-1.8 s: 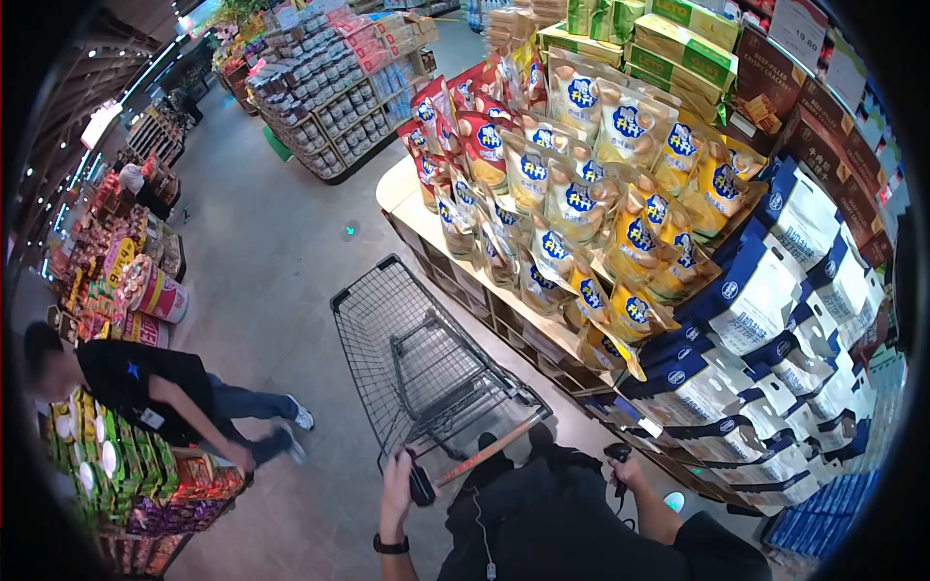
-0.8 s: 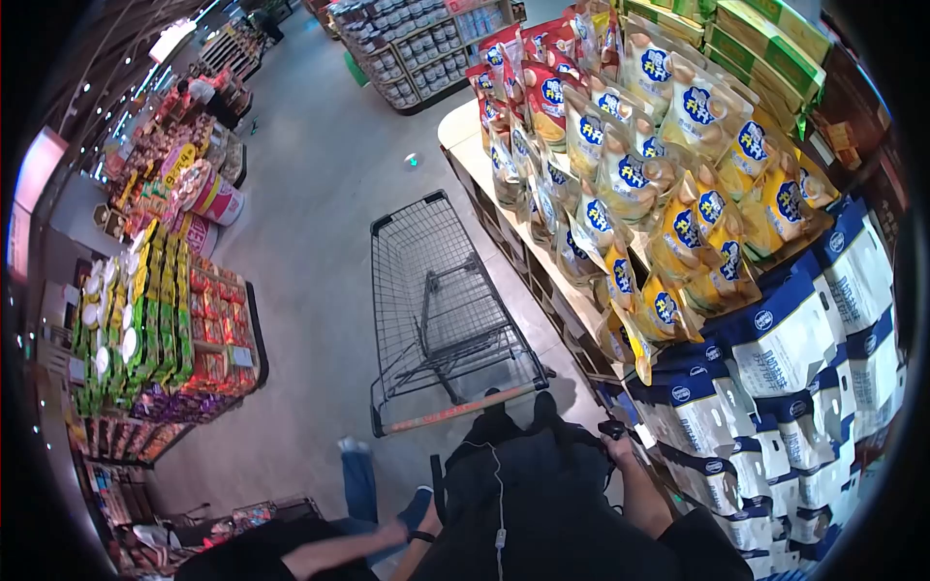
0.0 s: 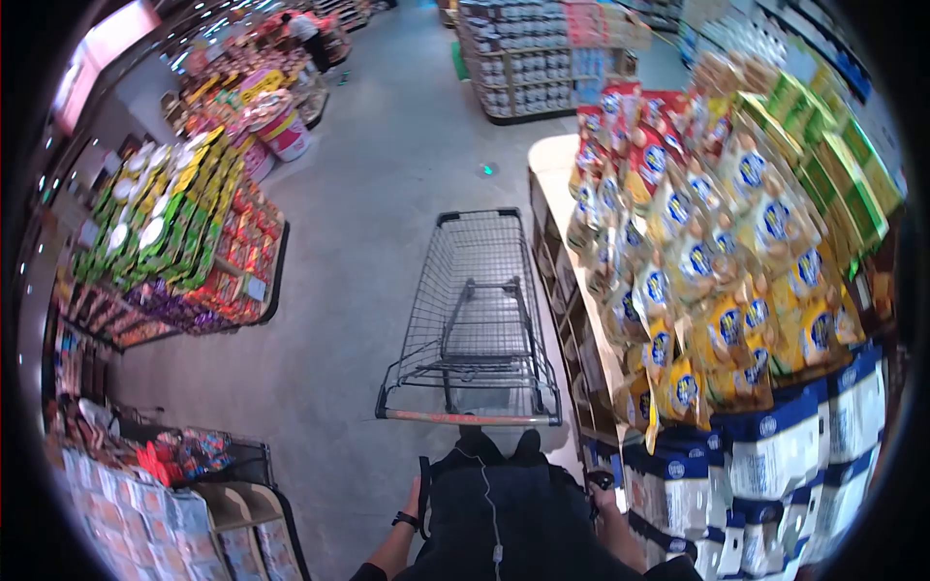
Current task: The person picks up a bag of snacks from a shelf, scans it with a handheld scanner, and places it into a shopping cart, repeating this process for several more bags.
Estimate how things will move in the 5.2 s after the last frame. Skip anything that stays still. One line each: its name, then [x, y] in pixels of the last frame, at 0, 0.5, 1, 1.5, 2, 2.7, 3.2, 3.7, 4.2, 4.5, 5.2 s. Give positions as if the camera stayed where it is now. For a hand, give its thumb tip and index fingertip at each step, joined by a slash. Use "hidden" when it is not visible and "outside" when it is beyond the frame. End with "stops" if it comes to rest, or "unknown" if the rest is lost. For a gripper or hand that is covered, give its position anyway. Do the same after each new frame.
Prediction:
black handheld barcode scanner: [600, 481] [586, 469] [580, 476] [568, 503] [568, 503] [576, 507] [577, 508] [586, 510] [596, 509] [592, 512] [602, 508]
black smartphone: [424, 491] [403, 488] [386, 470] [392, 452] [392, 453] [389, 458] [388, 466] [393, 475] [409, 476] [396, 478] hidden
left hand: [442, 481]/[439, 481] [416, 485]/[419, 484] [407, 471]/[403, 467] [406, 453]/[404, 445] [404, 454]/[402, 445] [413, 450]/[409, 444] [413, 453]/[408, 448] [419, 459]/[412, 456] [423, 464]/[414, 464] [419, 465]/[410, 465] [665, 405]/[638, 416]
right hand: [590, 484]/[591, 486] [575, 472]/[584, 478] [569, 479]/[571, 489] [556, 505]/[555, 513] [556, 504]/[554, 515] [564, 508]/[560, 519] [567, 509]/[561, 522] [576, 510]/[572, 517] [586, 510]/[583, 518] [583, 513]/[579, 519] [592, 507]/[587, 516]

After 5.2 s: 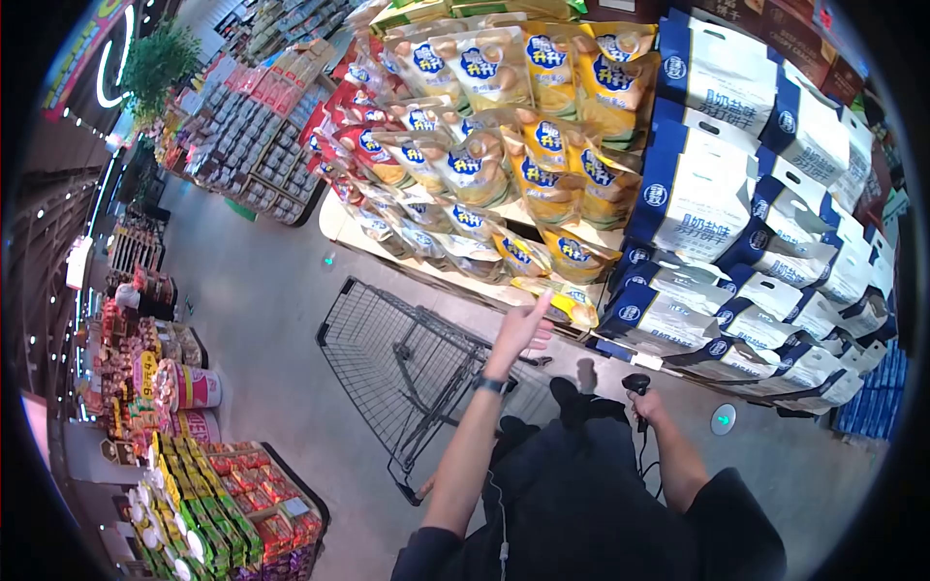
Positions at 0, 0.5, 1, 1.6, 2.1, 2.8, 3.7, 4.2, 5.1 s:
black handheld barcode scanner: [636, 385] [645, 448] [628, 376] [502, 378] [539, 354] [508, 346] [481, 391] [506, 382] [512, 384]
yellow snack bag: [561, 302] [530, 316] [443, 341] [409, 389] [339, 482] [348, 468] [399, 431] [332, 424] [406, 418]
left hand: [545, 294]/[547, 319] [522, 313]/[521, 305] [375, 367]/[396, 337] [348, 422]/[353, 382] [334, 489]/[330, 486] [329, 485]/[331, 476] [355, 429]/[364, 427] [325, 425]/[336, 432] [393, 457]/[404, 451]
right hand: [628, 393]/[634, 402] [635, 454]/[637, 460] [626, 396]/[634, 391] [523, 404]/[518, 376] [545, 376]/[547, 368] [517, 370]/[520, 361] [485, 414]/[495, 414] [508, 407]/[518, 405] [514, 407]/[523, 403]

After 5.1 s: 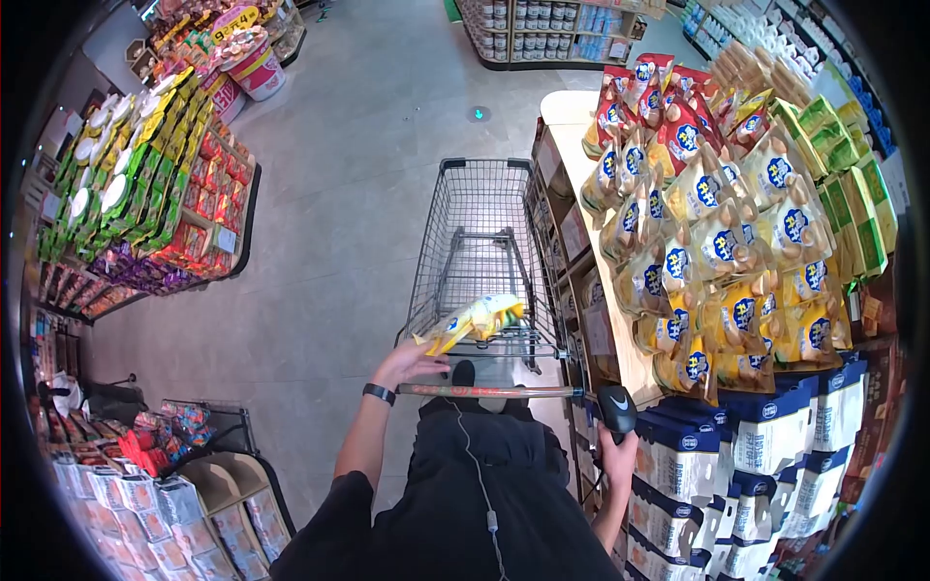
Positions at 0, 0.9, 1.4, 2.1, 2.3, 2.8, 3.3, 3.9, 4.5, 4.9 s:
black handheld barcode scanner: [616, 411] [617, 418] [611, 415] [614, 417] [613, 420] [609, 419] [612, 421] [612, 419] [622, 436] [648, 445]
yellow snack bag: [474, 322] [458, 256] [433, 235] [448, 284] [449, 308] [440, 329] [433, 289] [456, 313] [463, 324] [463, 324]
left hand: [432, 342]/[442, 345] [449, 261]/[452, 256] [401, 235]/[413, 228] [434, 293]/[435, 286] [447, 338]/[451, 330] [446, 348]/[454, 331] [441, 303]/[450, 289] [475, 350]/[456, 333] [580, 353]/[583, 336] [616, 398]/[621, 380]
right hand: [600, 426]/[604, 429] [602, 433]/[606, 438] [598, 428]/[601, 432] [599, 429]/[601, 437] [599, 431]/[600, 440] [595, 430]/[597, 437] [597, 432]/[601, 440] [601, 433]/[606, 435] [606, 448]/[603, 453] [629, 453]/[625, 460]

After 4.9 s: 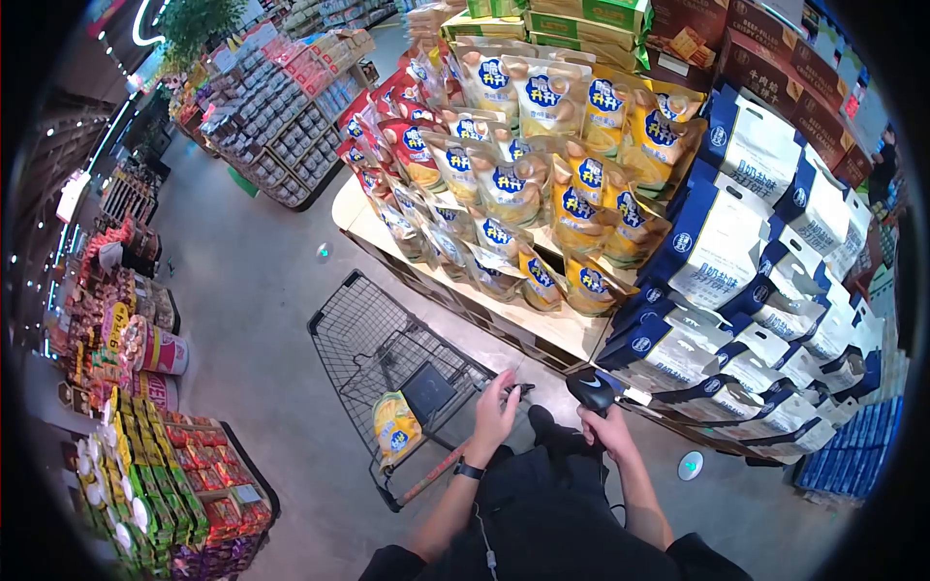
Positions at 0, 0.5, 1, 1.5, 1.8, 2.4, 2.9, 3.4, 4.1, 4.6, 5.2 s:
black handheld barcode scanner: [591, 391] [614, 374] [629, 389] [630, 390] [619, 395] [608, 382] [596, 379] [607, 379] stops
yellow snack bag: [539, 277] [539, 277] [538, 273] [555, 316] [523, 316] [372, 355] [400, 388] [429, 372] [445, 378] stops
left hand: [515, 390]/[508, 373] [535, 331]/[529, 339] [564, 287]/[555, 294] [528, 312]/[537, 310] [480, 311]/[498, 300] [348, 386]/[341, 376] [364, 394]/[365, 390] [426, 403]/[430, 401] [449, 407]/[443, 389] [460, 414]/[444, 390] [467, 410]/[437, 392]
right hand: [579, 412]/[584, 420] [603, 394]/[607, 399] [618, 411]/[622, 416] [618, 413]/[624, 417] [614, 420]/[618, 401] [598, 406]/[606, 404] [591, 403]/[597, 404] [599, 403]/[604, 404] stops

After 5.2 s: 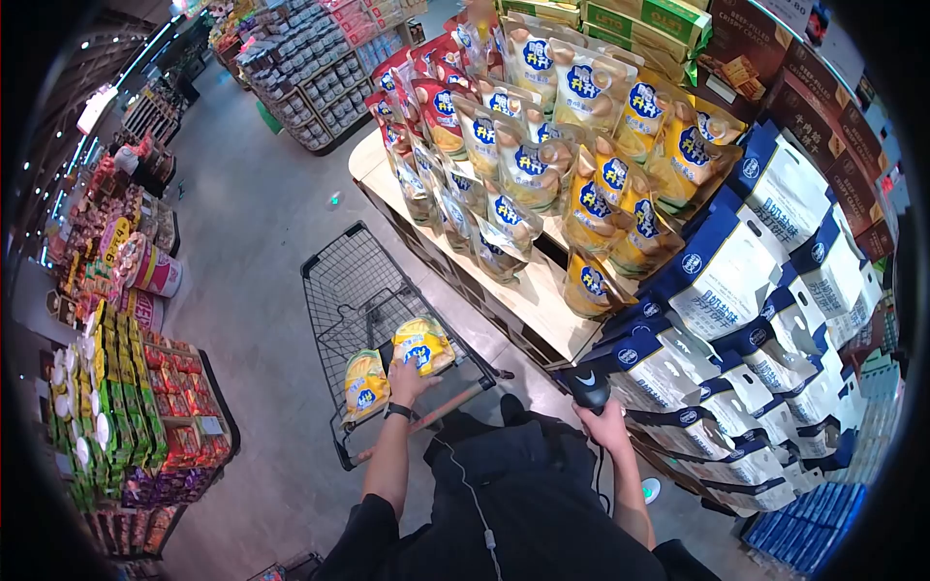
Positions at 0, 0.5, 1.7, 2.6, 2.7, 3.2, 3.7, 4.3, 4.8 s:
black handheld barcode scanner: [587, 388] [588, 386] [582, 391] [606, 413] [604, 410] [613, 392] [573, 375] [532, 384] [545, 377]
yellow snack bag: [593, 286] [593, 286] [593, 286] [587, 282] [584, 284] [533, 276] [419, 291] [324, 371] [352, 339]
left hand: [439, 383]/[414, 359] [433, 384]/[413, 370] [453, 361]/[440, 343] [598, 286]/[591, 289] [590, 285]/[582, 286] [513, 257]/[522, 255] [360, 311]/[370, 293] [283, 391]/[282, 383] [328, 357]/[330, 348]
right hand: [575, 407]/[583, 407] [577, 407]/[584, 407] [574, 408]/[582, 414] [593, 428]/[598, 430] [592, 426]/[597, 428] [597, 413]/[605, 401] [562, 402]/[565, 387] [523, 407]/[532, 407] [536, 402]/[542, 398]

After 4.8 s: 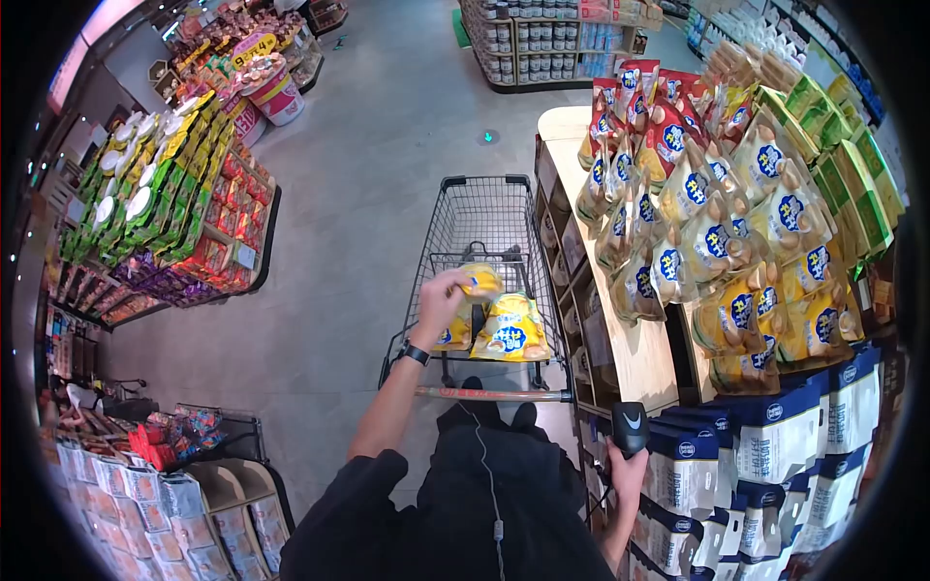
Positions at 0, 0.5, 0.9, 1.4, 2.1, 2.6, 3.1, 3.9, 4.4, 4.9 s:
black handheld barcode scanner: [629, 427] [603, 409] [592, 417] [604, 423] [646, 422] [649, 435] [639, 405] [630, 412] [658, 419] [690, 420]
yellow snack bag: [478, 282] [473, 315] [465, 305] [477, 318] stops
yellow snack bag: [731, 315] [731, 315] [731, 315] [731, 315] [731, 315] [731, 315] [731, 315] [731, 315] [732, 314] [711, 300]
left hand: [458, 287]/[468, 281] [465, 353]/[472, 324] [495, 352]/[497, 324] [582, 388]/[580, 380] [559, 370]/[558, 358] [627, 385]/[630, 369] [482, 306]/[470, 285] [659, 319]/[656, 317] [769, 322]/[744, 327] [732, 273]/[730, 275]
right hand: [610, 443]/[614, 443] [584, 421]/[588, 426] [571, 429]/[576, 433] [581, 429]/[584, 439] [632, 438]/[641, 427] [632, 447]/[634, 450] [620, 419]/[623, 420] [614, 429]/[630, 421] [642, 438]/[653, 431] [673, 442]/[682, 432]

